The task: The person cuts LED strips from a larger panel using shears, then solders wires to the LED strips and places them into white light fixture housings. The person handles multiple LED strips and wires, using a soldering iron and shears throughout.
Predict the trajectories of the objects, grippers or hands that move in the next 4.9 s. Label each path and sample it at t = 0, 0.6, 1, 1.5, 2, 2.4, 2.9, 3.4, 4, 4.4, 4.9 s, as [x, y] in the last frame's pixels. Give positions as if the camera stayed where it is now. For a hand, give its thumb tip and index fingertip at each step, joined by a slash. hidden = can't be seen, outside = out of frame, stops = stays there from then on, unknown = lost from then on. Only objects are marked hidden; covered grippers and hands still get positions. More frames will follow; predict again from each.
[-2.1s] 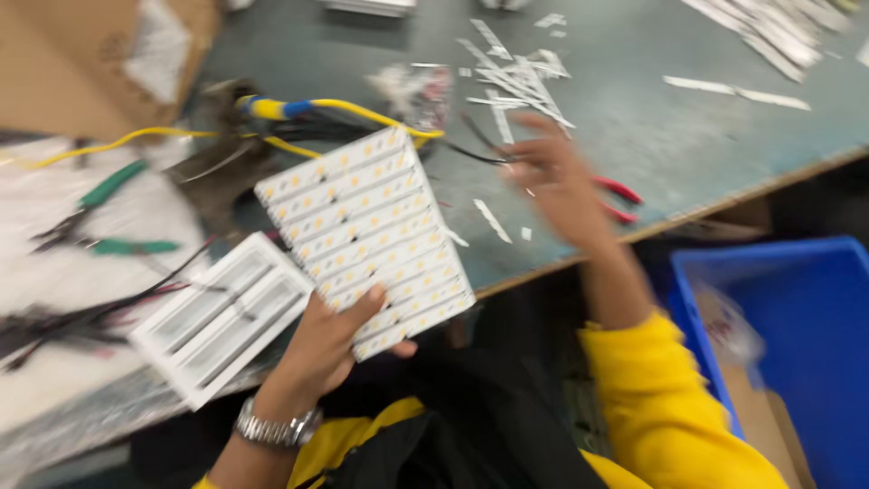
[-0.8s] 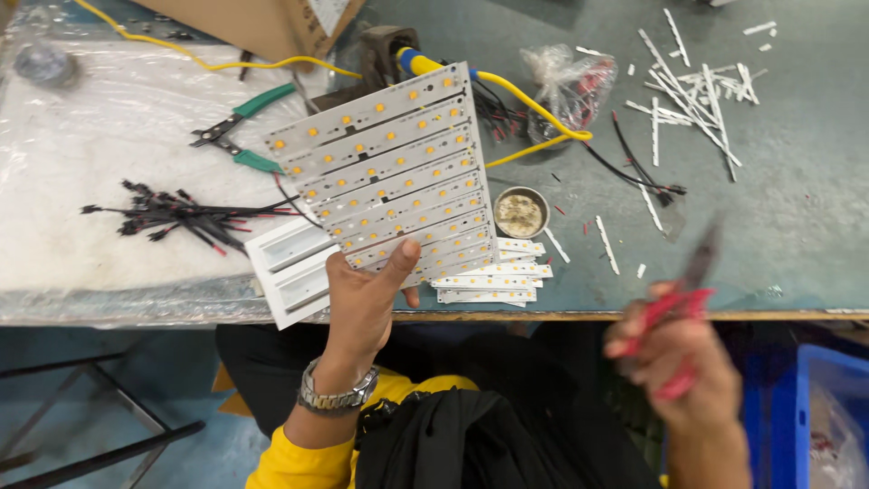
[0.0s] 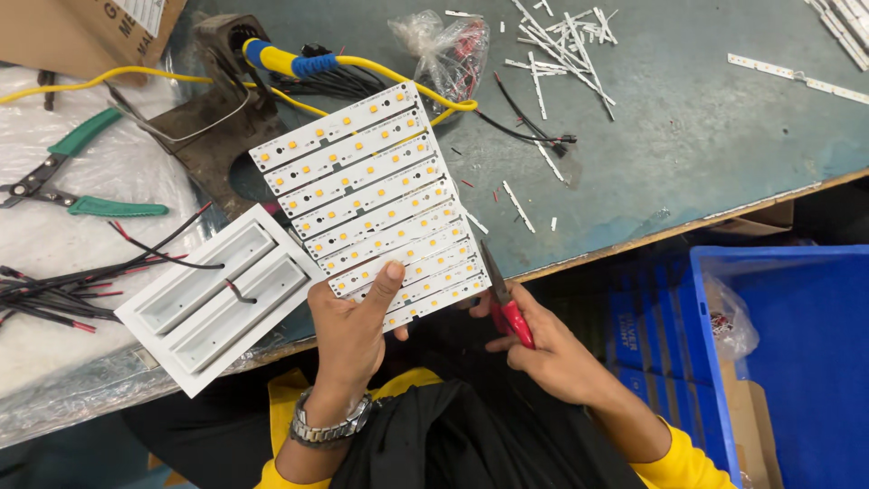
white LED strip panel: [373, 206] [363, 212] [367, 212] [390, 214] [401, 214] [425, 216] [435, 205] [439, 203] [435, 196] [438, 192] [445, 185]
red-handled pliers: [505, 302] [497, 303] [500, 300] [512, 303] [524, 305] [542, 314] [550, 304] [555, 298] [551, 278] [552, 279] [558, 289]
left hand: [395, 265]/[398, 255] [391, 265]/[395, 256] [396, 267]/[399, 257] [409, 262]/[421, 250] [428, 270]/[434, 259] [434, 258]/[443, 244] [441, 245]/[446, 230] [446, 239]/[454, 228] [450, 233]/[457, 222] [446, 220]/[457, 214] [448, 224]/[460, 220]
right hand: [515, 358]/[482, 283] [503, 355]/[473, 295] [515, 347]/[482, 300] [526, 356]/[495, 318] [536, 357]/[511, 321] [557, 376]/[522, 331] [566, 363]/[532, 318] [570, 357]/[536, 314] [559, 330]/[536, 293] [569, 336]/[537, 293] [581, 349]/[542, 305]

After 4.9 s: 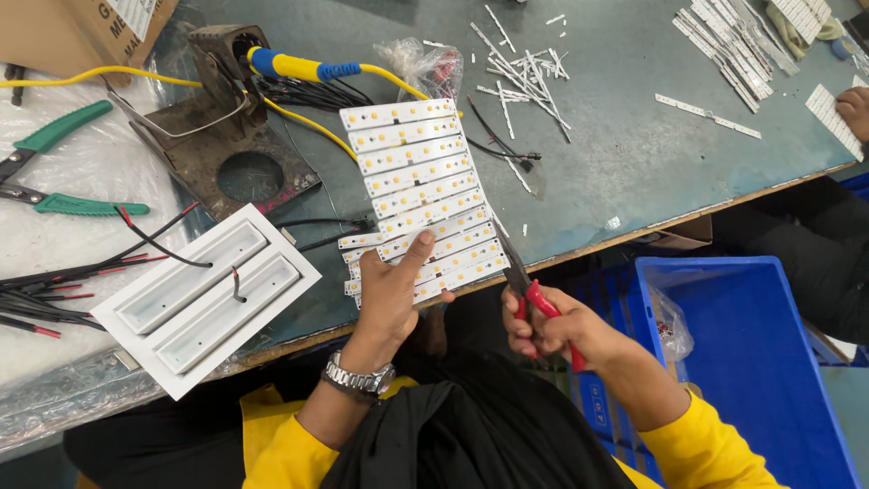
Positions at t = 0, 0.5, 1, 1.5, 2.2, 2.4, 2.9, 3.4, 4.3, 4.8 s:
white LED strip panel: [424, 198] [415, 200] [420, 197] [414, 164] [473, 111] [478, 118] [482, 121] [574, 91] [533, 130] [443, 189]
red-handled pliers: [530, 293] [521, 293] [522, 280] [526, 288] [545, 271] [541, 275] [536, 275] [581, 264] [571, 284] [520, 306]
bunch of three LED strips: hidden hidden hidden [442, 265] [411, 243] [408, 240] [393, 241] [491, 193] [550, 190] [550, 190]
left hand: [428, 233]/[437, 231] [422, 234]/[432, 230] [426, 234]/[432, 231] [426, 227]/[431, 233] [406, 235]/[405, 248] [399, 227]/[390, 232] [366, 231]/[345, 225] [476, 183]/[464, 173] [424, 117]/[478, 127] [420, 184]/[440, 181]
right hand: [552, 348]/[515, 310] [537, 345]/[507, 306] [529, 308]/[521, 278] [541, 344]/[509, 303] [539, 321]/[527, 278] [538, 323]/[525, 282] [531, 323]/[520, 282] [566, 312]/[563, 267] [560, 330]/[553, 288] [527, 345]/[504, 302]

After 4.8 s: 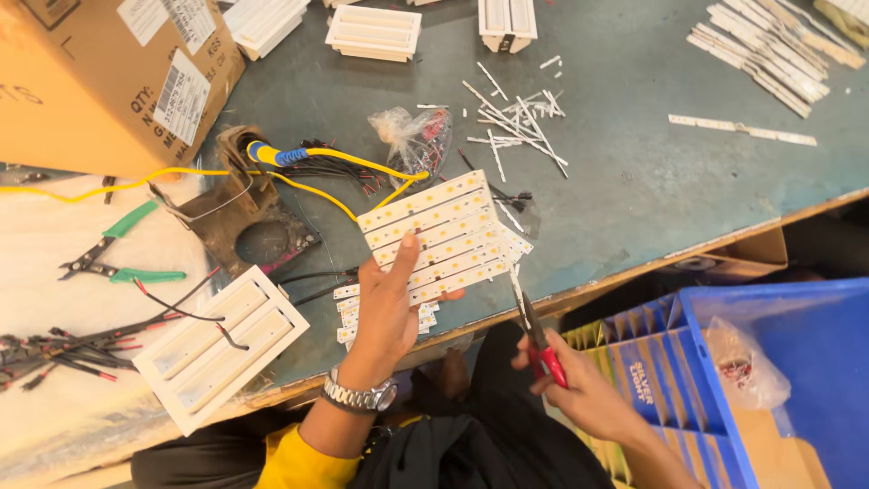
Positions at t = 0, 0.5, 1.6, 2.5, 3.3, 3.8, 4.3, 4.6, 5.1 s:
white LED strip panel: [434, 239] [428, 273] [443, 296] [480, 310] [494, 309] [489, 311] stops
red-handled pliers: [540, 348] [534, 341] [538, 354] [559, 375] [581, 383] [581, 396] [577, 401] stops
left hand: [409, 237]/[435, 231] [404, 273]/[423, 261] [415, 289]/[438, 282] [465, 313]/[470, 312] [472, 302]/[486, 293] [466, 305]/[479, 295] [464, 308]/[480, 300] [465, 309]/[480, 303] [482, 314]/[487, 309]
right hand: [550, 390]/[523, 344] [542, 387]/[518, 330] [542, 381]/[541, 359] [562, 403]/[559, 364] [582, 434]/[560, 389] [590, 448]/[560, 402] [588, 452]/[563, 413] [572, 431]/[572, 405] [581, 454]/[560, 414]

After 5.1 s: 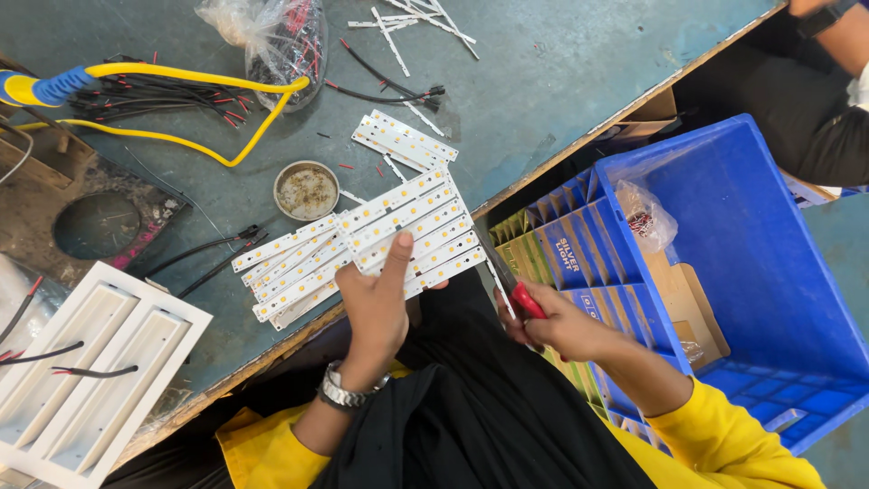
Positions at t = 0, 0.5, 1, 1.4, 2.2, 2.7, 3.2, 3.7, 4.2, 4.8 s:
white LED strip panel: [413, 235] [423, 216] [423, 203] [416, 196] [413, 196] [411, 197] [491, 73] [464, 105] [425, 134] [449, 191]
red-handled pliers: [517, 292] [528, 288] [529, 276] [520, 267] [517, 274] [517, 276] [553, 228] [531, 236] [509, 249] [521, 259]
bunch of four LED strips: hidden hidden hidden hidden hidden hidden [402, 116] [396, 131] [400, 141] [400, 141]
left hand: [405, 233]/[409, 225] [412, 215]/[419, 204] [412, 202]/[420, 191] [407, 196]/[416, 189] [398, 193]/[414, 196] [399, 200]/[415, 199] [403, 89]/[399, 105] [406, 99]/[379, 98] [368, 81]/[381, 100] [429, 178]/[438, 180]
right hand: [526, 336]/[502, 306] [545, 342]/[512, 306] [545, 330]/[512, 293] [524, 311]/[502, 282] [540, 327]/[501, 290] [534, 329]/[500, 291] [555, 283]/[532, 238] [536, 290]/[514, 250] [509, 285]/[492, 255] [525, 304]/[496, 255]

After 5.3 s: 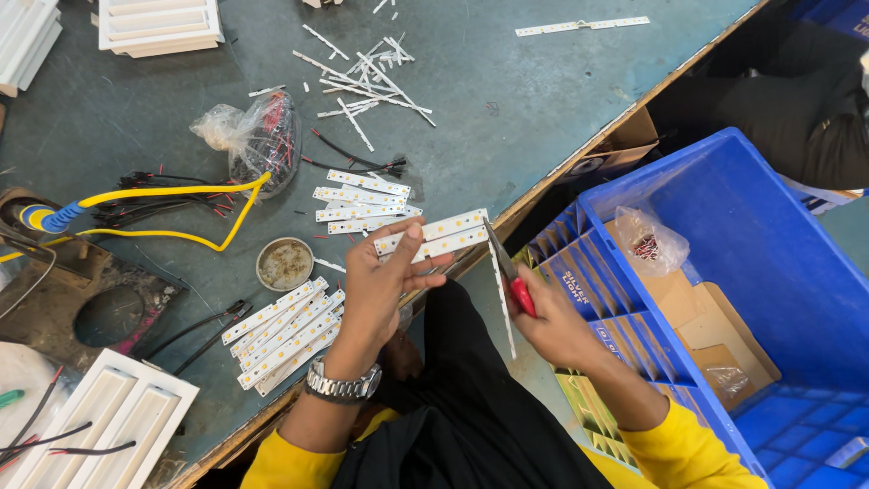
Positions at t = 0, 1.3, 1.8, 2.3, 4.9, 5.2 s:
white LED strip panel: [432, 236] hidden hidden [355, 164] hidden hidden
red-handled pliers: [516, 285] [516, 107] [494, 96] [454, 72] [446, 124] [446, 124]
thin white panel edge offcut: hidden [504, 131] [464, 100] [405, 79] stops
single white LED strip: hidden hidden hidden hidden [319, 285] [359, 241]
right hand: [518, 318]/[508, 283] [517, 151]/[482, 121] [457, 105]/[456, 101] [463, 88]/[453, 66] [359, 269]/[357, 258] [360, 252]/[357, 235]

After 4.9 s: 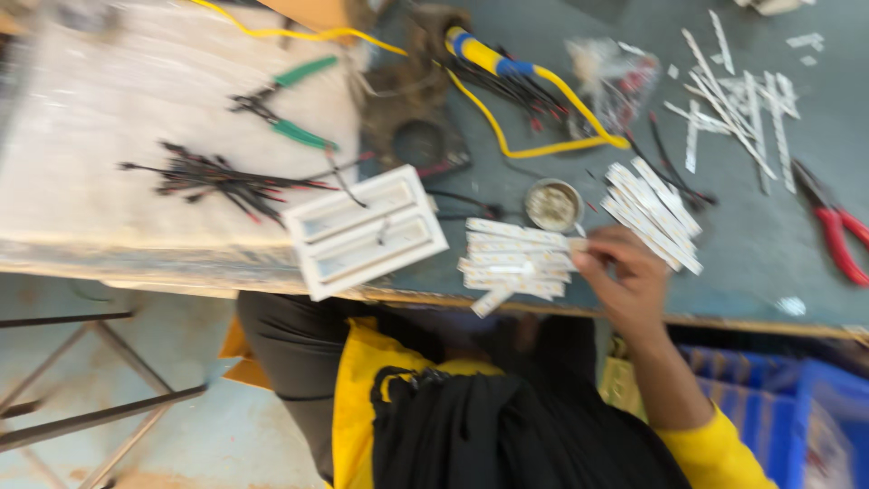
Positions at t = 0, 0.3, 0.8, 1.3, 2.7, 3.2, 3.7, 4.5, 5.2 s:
single white LED strip: [532, 243] [600, 238] [515, 228] [455, 234] [427, 246] stops
right hand: [577, 259]/[583, 249] [594, 248]/[602, 232] [515, 241]/[550, 170] [480, 218]/[495, 183] [451, 240]/[449, 210] [440, 240]/[438, 216] [441, 245]/[438, 219] [438, 252]/[436, 225] [483, 215]/[485, 174]

